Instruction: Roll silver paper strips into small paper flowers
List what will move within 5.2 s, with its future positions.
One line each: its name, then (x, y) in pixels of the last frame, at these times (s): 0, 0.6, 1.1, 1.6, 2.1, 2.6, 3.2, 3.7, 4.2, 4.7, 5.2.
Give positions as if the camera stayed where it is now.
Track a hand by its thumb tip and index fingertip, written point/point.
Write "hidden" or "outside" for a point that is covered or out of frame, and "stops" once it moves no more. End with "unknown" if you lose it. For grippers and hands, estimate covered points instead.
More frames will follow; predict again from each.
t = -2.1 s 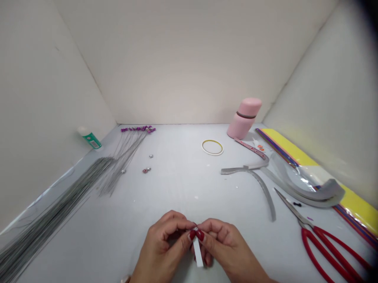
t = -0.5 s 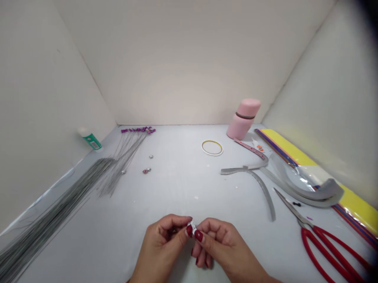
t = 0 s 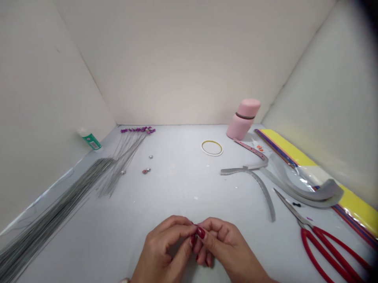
small folded silver paper strip: (196, 232) (194, 229) (193, 229) (196, 230) (200, 233) (195, 231) (191, 235) (191, 234) (190, 236) (191, 237) (196, 239)
left hand: (188, 238)/(202, 235) (192, 230)/(197, 233) (189, 230)/(195, 231) (187, 236)/(200, 231) (186, 244)/(203, 234) (192, 233)/(198, 239) (189, 226)/(193, 231) (187, 235)/(195, 237) (186, 236)/(193, 240) (190, 230)/(194, 241) (200, 243)/(202, 235)
right hand: (196, 227)/(195, 240) (194, 228)/(194, 242) (191, 232)/(194, 242) (194, 235)/(194, 237) (195, 228)/(197, 237) (195, 229)/(195, 239) (191, 236)/(194, 239) (191, 239)/(191, 244) (190, 245)/(190, 249) (195, 232)/(193, 241) (199, 233)/(199, 245)

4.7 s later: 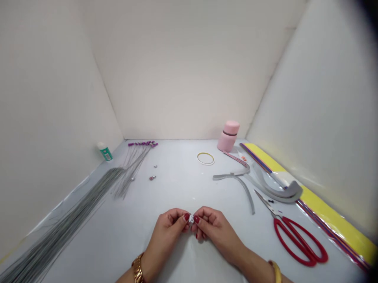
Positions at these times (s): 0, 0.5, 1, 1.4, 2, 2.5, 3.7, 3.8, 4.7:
left hand: (190, 214)/(193, 223) (197, 221)/(199, 218) (197, 218)/(200, 218) (197, 220)/(200, 221) (196, 219)/(197, 220) (193, 215)/(195, 217) (195, 216)/(197, 220) (196, 217)/(197, 221) (196, 219)/(198, 220)
right hand: (194, 215)/(193, 224) (196, 214)/(197, 225) (195, 216)/(197, 216) (196, 219)/(192, 216) (196, 219)/(196, 219) (197, 213)/(198, 223) (197, 214)/(196, 222) (196, 214)/(197, 225) (196, 217)/(199, 226)

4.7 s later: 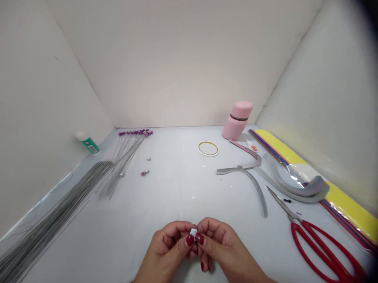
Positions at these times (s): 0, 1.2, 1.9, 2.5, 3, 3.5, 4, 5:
small folded silver paper strip: (194, 233) (194, 238) (196, 244) (192, 237) (194, 244) (194, 243) (193, 238) (193, 238)
left hand: (195, 236)/(198, 233) (195, 242)/(197, 238) (197, 247)/(200, 247) (193, 238)/(194, 238) (196, 250)/(198, 248) (196, 247)/(199, 243) (193, 239)/(192, 242) (192, 244)/(195, 244)
right hand: (195, 234)/(198, 242) (198, 231)/(199, 243) (199, 239)/(203, 243) (195, 236)/(196, 245) (194, 242)/(200, 249) (196, 242)/(198, 251) (193, 241)/(194, 252) (193, 230)/(195, 247)

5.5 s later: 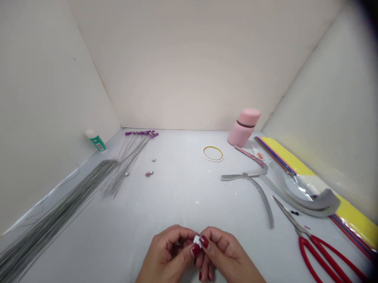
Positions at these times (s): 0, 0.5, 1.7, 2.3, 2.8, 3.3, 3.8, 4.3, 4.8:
small folded silver paper strip: (197, 241) (197, 245) (200, 238) (197, 243) (198, 241) (197, 246) (196, 241) (199, 251) (199, 248)
left hand: (197, 245)/(201, 246) (193, 245)/(203, 241) (195, 242)/(201, 235) (198, 240)/(200, 251) (196, 236)/(200, 245) (201, 244)/(194, 256) (198, 237)/(194, 250) (201, 247)/(194, 259) (199, 246)/(203, 250)
right hand: (199, 235)/(199, 253) (199, 239)/(200, 254) (201, 235)/(201, 252) (199, 242)/(198, 263) (202, 239)/(200, 260) (199, 244)/(199, 267) (199, 241)/(196, 255) (208, 255)/(205, 269) (204, 248)/(202, 264)

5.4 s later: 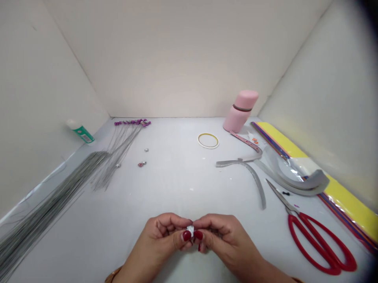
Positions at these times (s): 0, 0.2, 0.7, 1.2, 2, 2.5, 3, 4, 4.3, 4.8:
small folded silver paper strip: (191, 230) (191, 232) (191, 229) (192, 239) (191, 229) stops
left hand: (195, 231)/(192, 227) (192, 227)/(191, 230) (193, 227)/(194, 227) (191, 232)/(194, 232) (185, 234)/(202, 225) (187, 235)/(202, 226) (185, 239)/(201, 222) (186, 234)/(193, 235) (188, 234)/(196, 236) (190, 231)/(197, 232)
right hand: (194, 232)/(187, 234) (194, 233)/(188, 239) (193, 232)/(194, 234) (193, 234)/(195, 245) (191, 233)/(192, 244) (191, 233)/(191, 252) (190, 233)/(193, 248) (191, 230)/(192, 246) stops

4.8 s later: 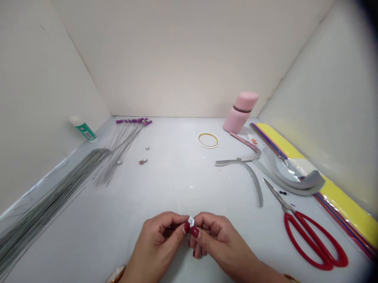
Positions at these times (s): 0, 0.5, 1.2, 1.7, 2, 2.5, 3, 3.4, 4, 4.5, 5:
left hand: (190, 225)/(196, 227) (188, 224)/(191, 219) (188, 226)/(192, 226) (187, 229)/(198, 225) (184, 233)/(199, 226) (184, 228)/(197, 222) (183, 222)/(193, 218) (183, 224)/(194, 218) (187, 221)/(196, 213) (183, 221)/(193, 214) (184, 224)/(195, 217)
right hand: (189, 228)/(191, 238) (191, 226)/(190, 240) (191, 226)/(190, 242) (193, 220)/(192, 239) (194, 220)/(192, 242) (193, 219)/(191, 241) (193, 226)/(190, 234) (194, 227)/(190, 237) (196, 212)/(193, 232) (195, 218)/(191, 226) (196, 221)/(192, 228)

